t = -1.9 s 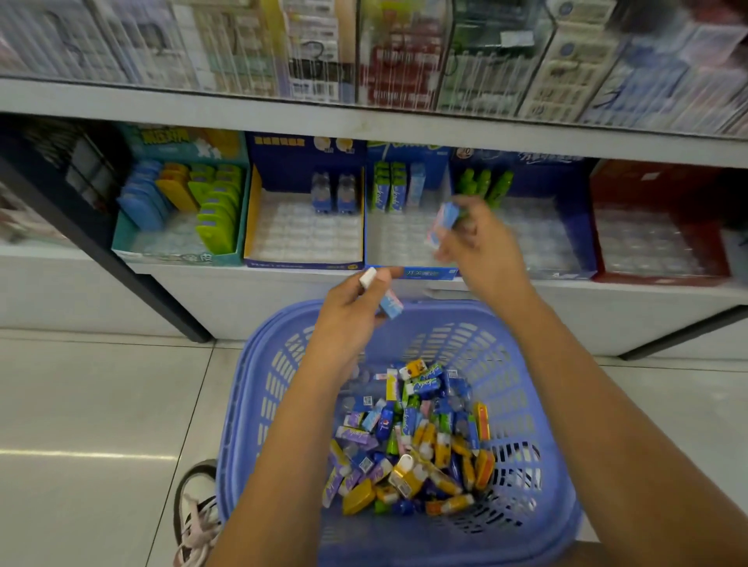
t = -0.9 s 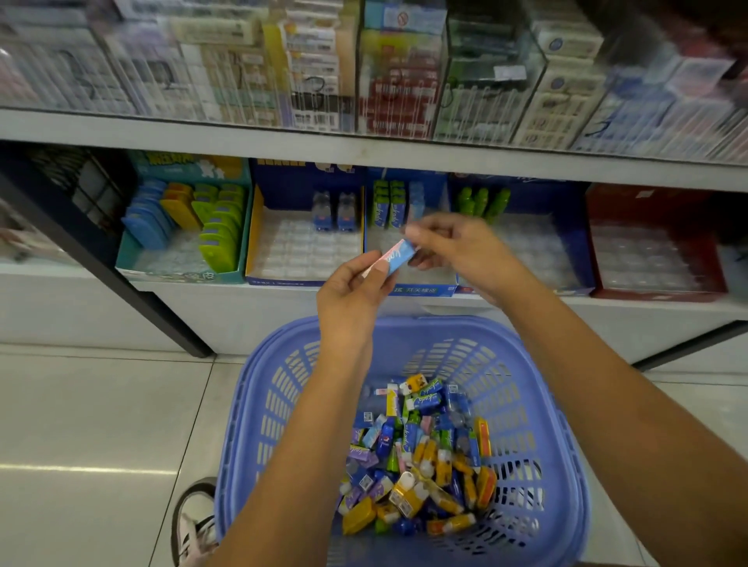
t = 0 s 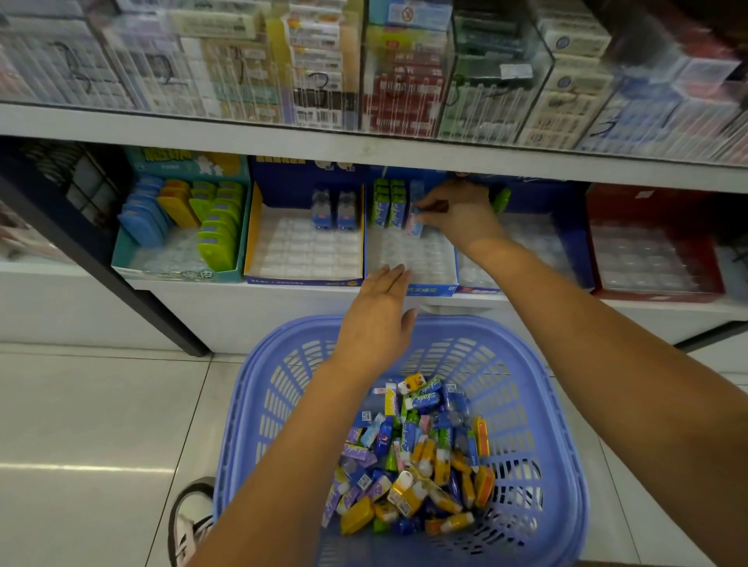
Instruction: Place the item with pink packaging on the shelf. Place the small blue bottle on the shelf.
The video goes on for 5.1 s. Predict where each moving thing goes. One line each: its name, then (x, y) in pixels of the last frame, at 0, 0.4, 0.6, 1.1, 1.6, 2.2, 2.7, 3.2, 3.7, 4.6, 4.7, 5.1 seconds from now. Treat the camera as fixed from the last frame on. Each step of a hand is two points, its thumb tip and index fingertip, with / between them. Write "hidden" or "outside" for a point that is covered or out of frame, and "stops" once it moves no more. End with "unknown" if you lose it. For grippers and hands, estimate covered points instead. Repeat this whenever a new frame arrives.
small blue bottle: hidden hidden hidden hidden hidden (414, 335) (343, 230) (348, 224) hidden hidden hidden (347, 223)
small blue bottle: hidden hidden hidden hidden hidden (368, 353) (294, 277) (296, 280) (309, 269) (322, 223) stops
left hand: (413, 302)/(407, 260) (399, 397)/(406, 396) (399, 474)/(413, 459) (416, 421)/(418, 435) (392, 428)/(389, 422) (388, 336)/(397, 346) (293, 260)/(309, 264) (279, 260)/(296, 266) (294, 254)/(311, 254) (329, 291)/(319, 263) (328, 291)/(320, 263) (374, 399)/(376, 411)
right hand: (419, 215)/(419, 205) (427, 360)/(432, 365) (449, 414)/(443, 404) (424, 433)/(415, 418) (460, 441)/(458, 427) (400, 356)/(399, 336) (344, 229)/(351, 214) (345, 223)/(341, 204) (297, 253)/(295, 242) (322, 216)/(326, 208) (319, 215)/(324, 206) (404, 388)/(408, 375)

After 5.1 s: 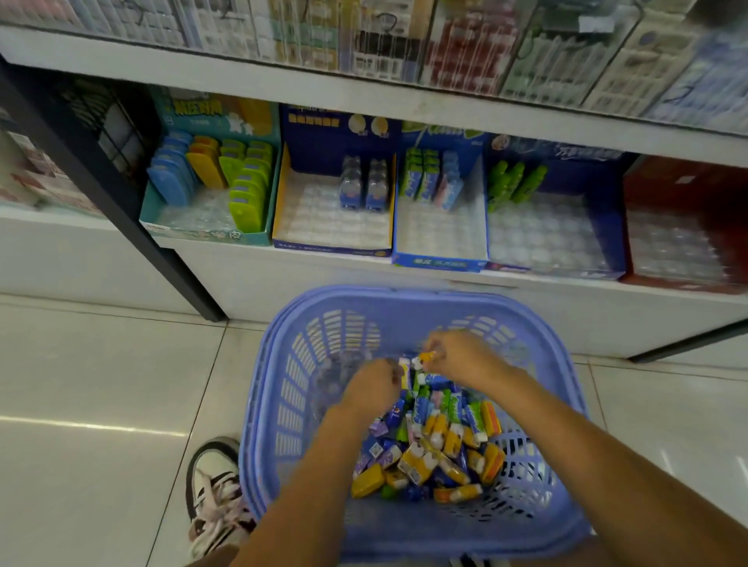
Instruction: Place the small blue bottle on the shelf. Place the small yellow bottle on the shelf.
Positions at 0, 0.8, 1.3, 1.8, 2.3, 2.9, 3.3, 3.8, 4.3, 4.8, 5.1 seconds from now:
small yellow bottle: hidden hidden (435, 341) (334, 165) (329, 168) hidden hidden hidden (328, 170) stops
small yellow bottle: hidden hidden (392, 330) (263, 248) (273, 232) (305, 195) (308, 167) stops
small yellow bottle: hidden hidden hidden hidden hidden hidden hidden hidden hidden (406, 388) (394, 374)
left hand: (392, 372)/(393, 384) (427, 441)/(422, 441) (398, 339)/(386, 338) (266, 240)/(270, 237) (276, 237)/(282, 234) (298, 221)/(292, 210) (329, 260)/(316, 227) (331, 258)/(320, 229) (396, 442)/(392, 452) (405, 399)/(402, 405) (394, 393)/(388, 385)
right hand: (423, 363)/(427, 351) (430, 437)/(433, 426) (446, 338)/(441, 321) (349, 158)/(348, 146) (340, 158)/(334, 153) (307, 187)/(307, 174) (312, 153)/(315, 149) (306, 152)/(318, 147) (431, 416)/(432, 399) (421, 371)/(414, 362) (443, 375)/(424, 356)

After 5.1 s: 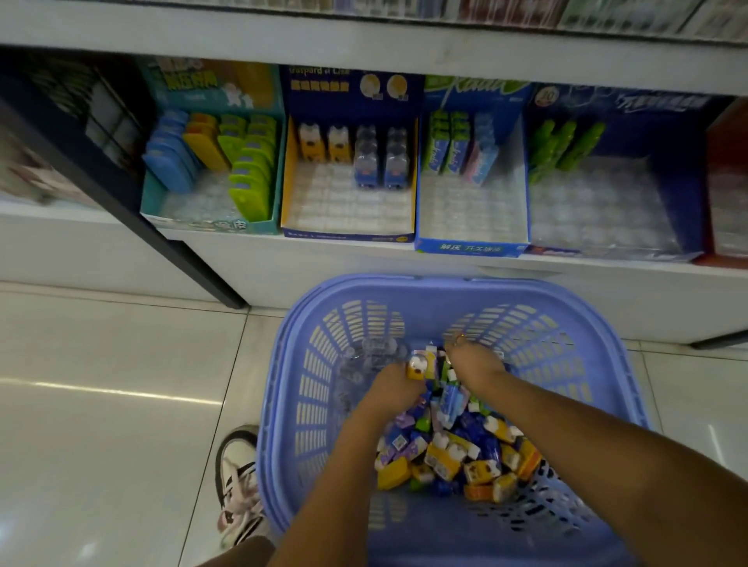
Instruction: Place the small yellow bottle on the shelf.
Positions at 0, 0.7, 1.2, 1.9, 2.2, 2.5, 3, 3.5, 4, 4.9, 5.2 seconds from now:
small yellow bottle: hidden (363, 231) (340, 153) hidden hidden hidden hidden hidden (335, 152) stops
small yellow bottle: (420, 366) (328, 262) (288, 231) (309, 189) (314, 150) (311, 151) (311, 153) (308, 154) stops
small yellow bottle: hidden hidden hidden hidden hidden hidden hidden hidden hidden (445, 326) (355, 180)
small yellow bottle: hidden hidden hidden hidden hidden hidden hidden hidden hidden (417, 352) (349, 262)
left hand: (420, 386)/(413, 379) (325, 239)/(339, 263) (292, 221)/(305, 236) (316, 206)/(309, 189) (344, 247)/(333, 216) (340, 246)/(332, 214) (341, 246)/(333, 214) (338, 234)/(334, 210) (442, 440)/(433, 449) (413, 345)/(417, 356) (338, 266)/(344, 276)
right hand: (473, 365)/(452, 343) (360, 230)/(366, 210) (336, 143)/(338, 131) (313, 179)/(315, 164) (309, 141)/(309, 128) (307, 144)/(306, 130) (305, 134)/(305, 123) (307, 144)/(310, 133) (490, 452)/(486, 450) (451, 332)/(444, 309) (359, 177)/(362, 159)

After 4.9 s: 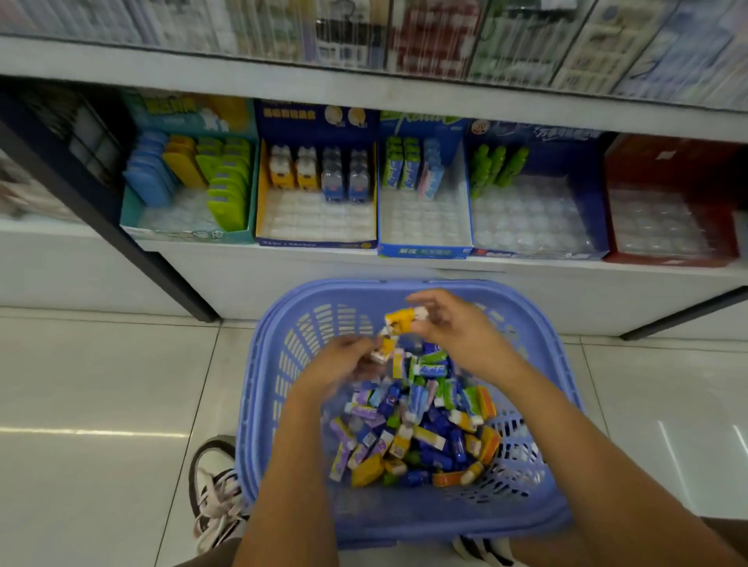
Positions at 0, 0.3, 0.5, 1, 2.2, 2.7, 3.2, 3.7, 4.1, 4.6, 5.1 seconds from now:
small yellow bottle: (406, 318) (324, 193) (290, 173) (283, 183) (276, 177) stops
small yellow bottle: (383, 347) (317, 264) (275, 251) (272, 243) (306, 182) stops
small yellow bottle: hidden hidden hidden hidden hidden hidden hidden (442, 380) (395, 275) (283, 180) (277, 194)
small yellow bottle: hidden hidden hidden hidden hidden hidden hidden hidden (327, 271) (252, 262) (246, 256)
left hand: (379, 341)/(383, 350) (309, 268)/(314, 275) (270, 254)/(278, 262) (266, 242)/(275, 241) (316, 252)/(306, 222) (354, 313)/(351, 335) (404, 435)/(401, 424) (406, 406)/(393, 406) (346, 263)/(341, 286) (228, 242)/(272, 247) (247, 247)/(261, 257)
right hand: (410, 323)/(404, 303) (326, 190)/(328, 175) (292, 163)/(294, 153) (283, 176)/(279, 167) (310, 178)/(309, 163) (359, 253)/(370, 247) (478, 474)/(476, 462) (437, 373)/(428, 370) (393, 259)/(370, 263) (290, 168)/(272, 155) (278, 184)/(270, 166)

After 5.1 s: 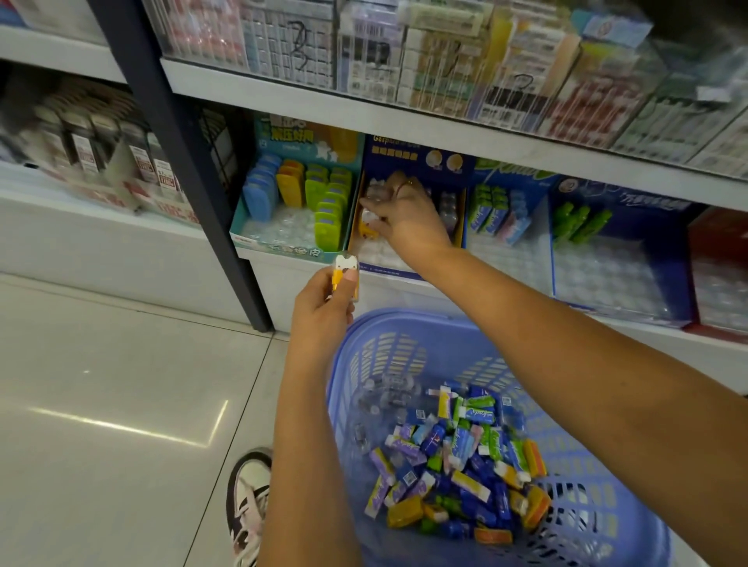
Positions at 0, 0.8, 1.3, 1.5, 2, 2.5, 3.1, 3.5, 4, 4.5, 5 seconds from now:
small yellow bottle: (345, 277) (397, 223) stops
small yellow bottle: hidden hidden hidden hidden hidden (509, 476) (445, 313) (376, 219) (366, 230) stops
small yellow bottle: hidden hidden hidden hidden hidden (450, 449) (413, 315) (342, 295) (342, 300) (382, 267) (398, 233)
left hand: (349, 269)/(358, 279) (407, 285)/(393, 253) (406, 299)/(411, 300) (434, 409)/(431, 418) (434, 514)/(430, 491) (451, 432)/(444, 440) (437, 310)/(434, 321) (329, 262)/(354, 270) (326, 265)/(352, 278) (395, 275)/(392, 244) (397, 285)/(390, 257)
right hand: (375, 214)/(367, 197) (396, 218)/(396, 203) (421, 255)/(421, 244) (465, 411)/(469, 405) (519, 492)/(509, 480) (502, 473)/(519, 476) (443, 307)/(439, 300) (379, 218)/(379, 200) (374, 229)/(368, 211) (399, 249)/(395, 251) (411, 229)/(402, 217)

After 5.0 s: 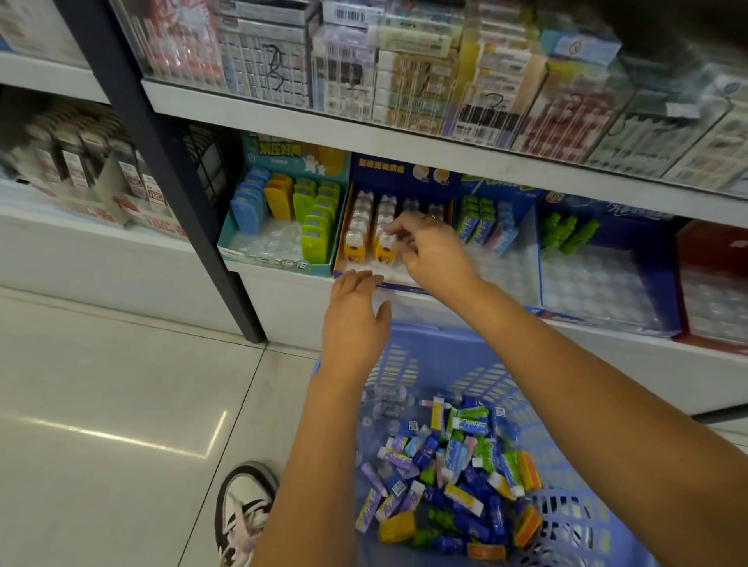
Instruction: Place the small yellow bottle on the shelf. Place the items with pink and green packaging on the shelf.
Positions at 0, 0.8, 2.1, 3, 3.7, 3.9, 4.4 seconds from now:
pinkish purple and yellow pack: hidden hidden (517, 370) (534, 218) (522, 214) (523, 211) (541, 218)
pinkish purple and yellow pack: hidden hidden (470, 371) (458, 306) (473, 304) (471, 297) (508, 277)
left hand: (384, 297)/(377, 269) (412, 375)/(409, 392) (493, 367)/(498, 390) (469, 300)/(467, 327) (471, 284)/(493, 299) (470, 275)/(494, 287) (503, 282)/(501, 272)
right hand: (398, 241)/(389, 229) (438, 356)/(444, 351) (502, 378)/(499, 338) (543, 202)/(528, 219) (518, 210)/(510, 209) (519, 207)/(510, 210) (515, 276)/(499, 285)

